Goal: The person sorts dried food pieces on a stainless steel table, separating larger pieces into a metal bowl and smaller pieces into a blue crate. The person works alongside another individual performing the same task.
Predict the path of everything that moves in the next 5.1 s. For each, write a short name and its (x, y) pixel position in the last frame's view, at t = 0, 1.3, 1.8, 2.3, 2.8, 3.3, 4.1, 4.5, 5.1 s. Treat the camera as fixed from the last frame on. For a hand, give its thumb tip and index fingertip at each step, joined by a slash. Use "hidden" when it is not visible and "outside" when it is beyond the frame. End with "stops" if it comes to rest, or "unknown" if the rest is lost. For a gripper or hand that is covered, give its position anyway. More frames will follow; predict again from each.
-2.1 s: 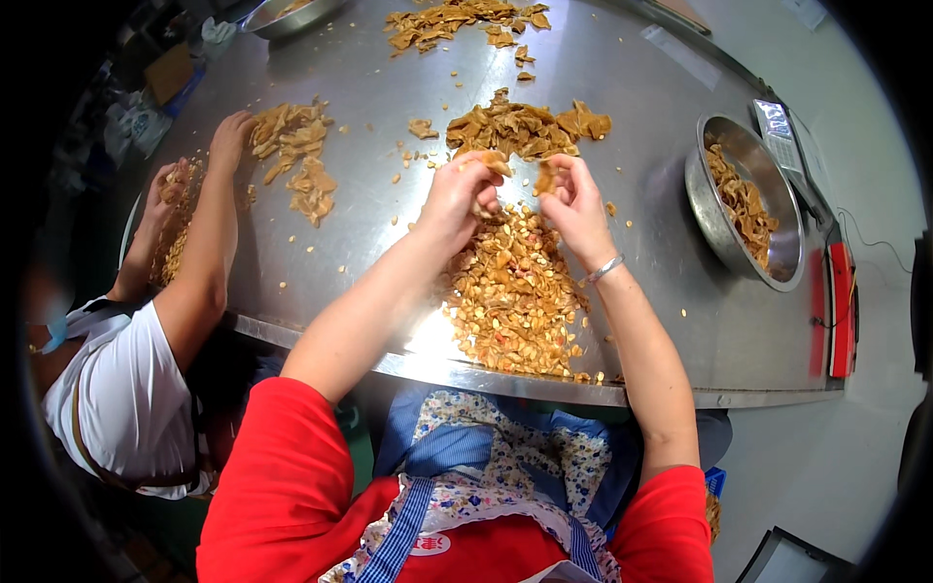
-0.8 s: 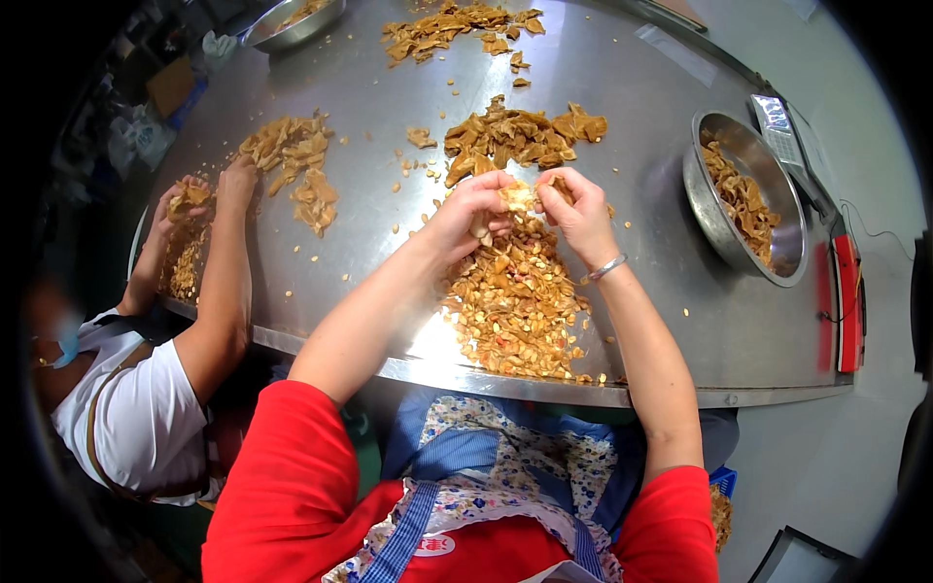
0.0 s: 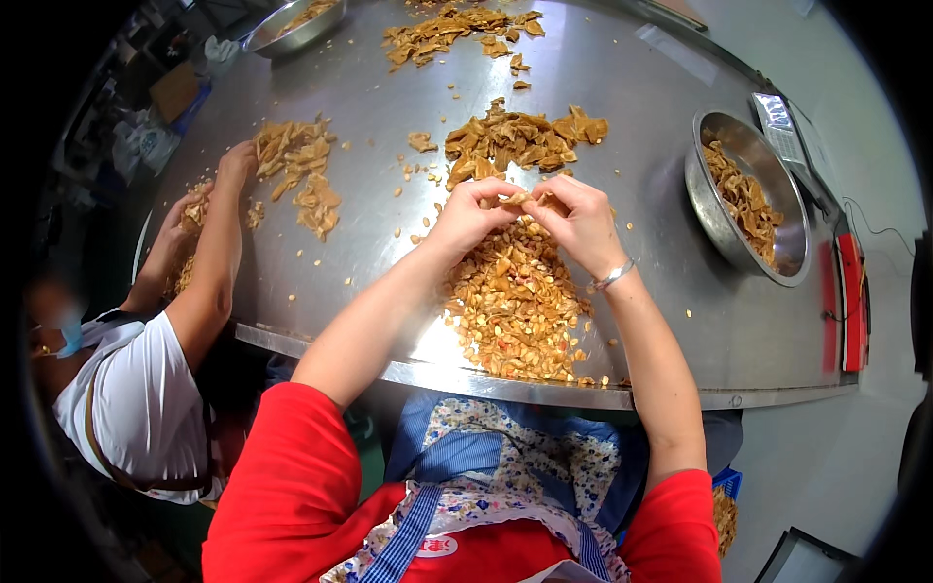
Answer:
handful of dried food pieces: (490, 204) (477, 201) (479, 213) (494, 209) hidden hidden hidden (467, 194) (484, 200)
curled brown dried food piece: hidden (558, 192) (566, 193) (531, 191) (522, 192) (515, 191) (518, 198) hidden hidden
left hand: (519, 212)/(517, 206) (473, 166)/(486, 166) (487, 167)/(494, 176) (522, 203)/(516, 193) (501, 191)/(505, 187) (518, 196)/(515, 199) (511, 199)/(514, 204) (466, 179)/(462, 154) (502, 177)/(505, 175)
right hand: (530, 202)/(538, 194) (548, 189)/(545, 182) (570, 169)/(541, 174) (542, 179)/(551, 184) (543, 182)/(536, 186) (531, 195)/(534, 196) (523, 213)/(534, 210) (551, 222)/(547, 212) (602, 131)/(605, 133)

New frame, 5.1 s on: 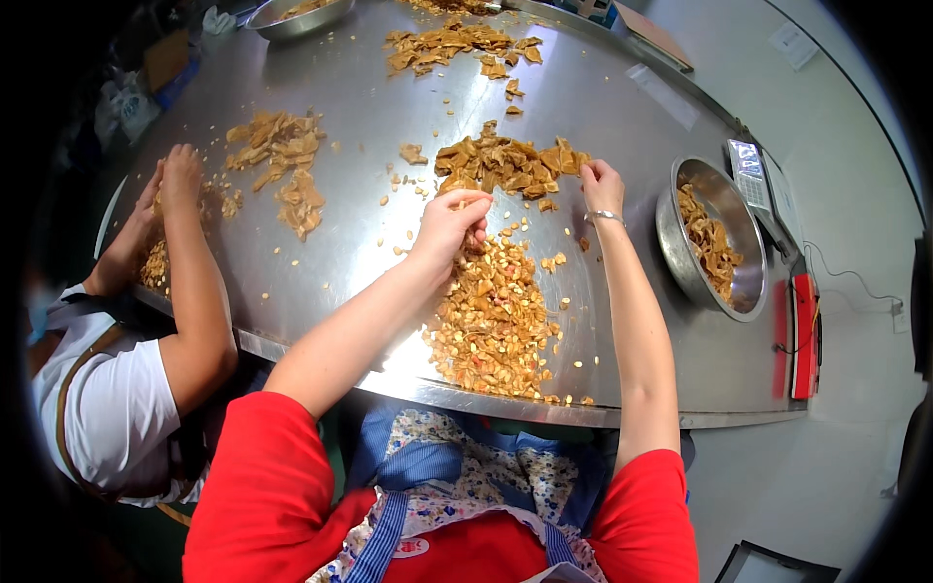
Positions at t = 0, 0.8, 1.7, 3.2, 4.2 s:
handful of dried food pieces: (469, 222) (474, 211) (469, 215) (473, 208) (502, 215)
brown dried food piece: (582, 165) (500, 208) hidden hidden hidden
broad dried food piece: hidden (564, 163) (572, 159) (484, 188) (508, 214)
left hand: (490, 202)/(492, 200) (503, 208)/(510, 195) (471, 205)/(477, 198) (476, 200)/(489, 199) (495, 223)/(498, 211)
right hand: (584, 165)/(586, 167) (508, 228)/(516, 224) (572, 168)/(589, 161) (541, 213)/(543, 207) (574, 197)/(558, 193)

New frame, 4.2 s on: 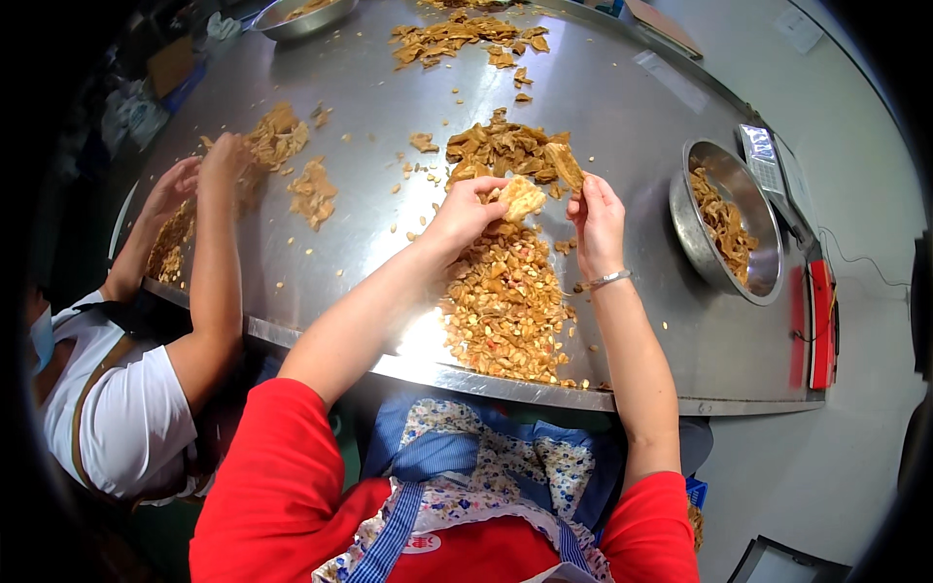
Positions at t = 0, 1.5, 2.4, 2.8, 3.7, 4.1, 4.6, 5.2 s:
handful of dried food pieces: (516, 198) (706, 174) hidden hidden hidden hidden hidden hidden
yellowish dried food piece: hidden hidden (461, 161) (524, 203) (518, 196) (516, 198) (516, 195) (521, 207)
left hand: (508, 206)/(512, 194) (714, 173)/(709, 166) (467, 174)/(460, 161) (525, 219)/(529, 211) (514, 203)/(513, 210) (512, 205)/(516, 207) (510, 204)/(515, 204) (516, 219)/(512, 209)
right hand: (588, 178)/(572, 174) (550, 210)/(551, 201) (555, 207)/(551, 195) (529, 203)/(527, 200) (519, 212)/(538, 197) (512, 218)/(529, 210) (518, 213)/(529, 206) (532, 202)/(534, 211)

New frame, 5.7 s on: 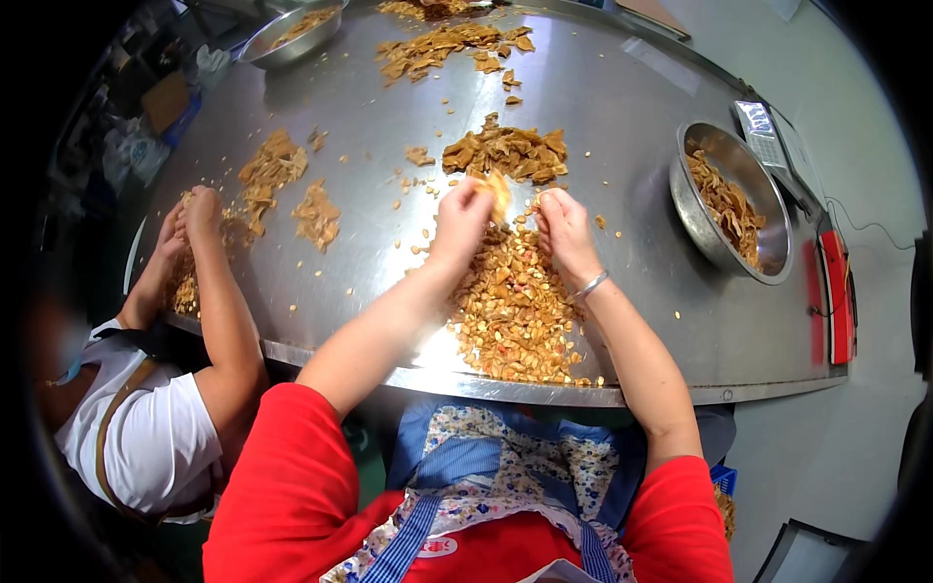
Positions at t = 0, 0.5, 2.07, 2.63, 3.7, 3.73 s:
yellowish dried food piece: (496, 192) (426, 180) (472, 193) (478, 193) stops
flat brown dried food piece: (479, 182) (479, 182) (486, 221) hidden hidden hidden
folded brown dried food piece: hidden hidden hidden (555, 142) (514, 194) (514, 194)
left hand: (490, 195)/(494, 200) (432, 180)/(428, 163) (488, 193)/(483, 188) (496, 193)/(481, 198) (511, 201)/(506, 192) (512, 202)/(507, 193)
right hand: (544, 196)/(536, 215) (508, 213)/(506, 191) (500, 209)/(497, 218) (562, 151)/(572, 153) (520, 207)/(527, 209) (520, 208)/(527, 210)

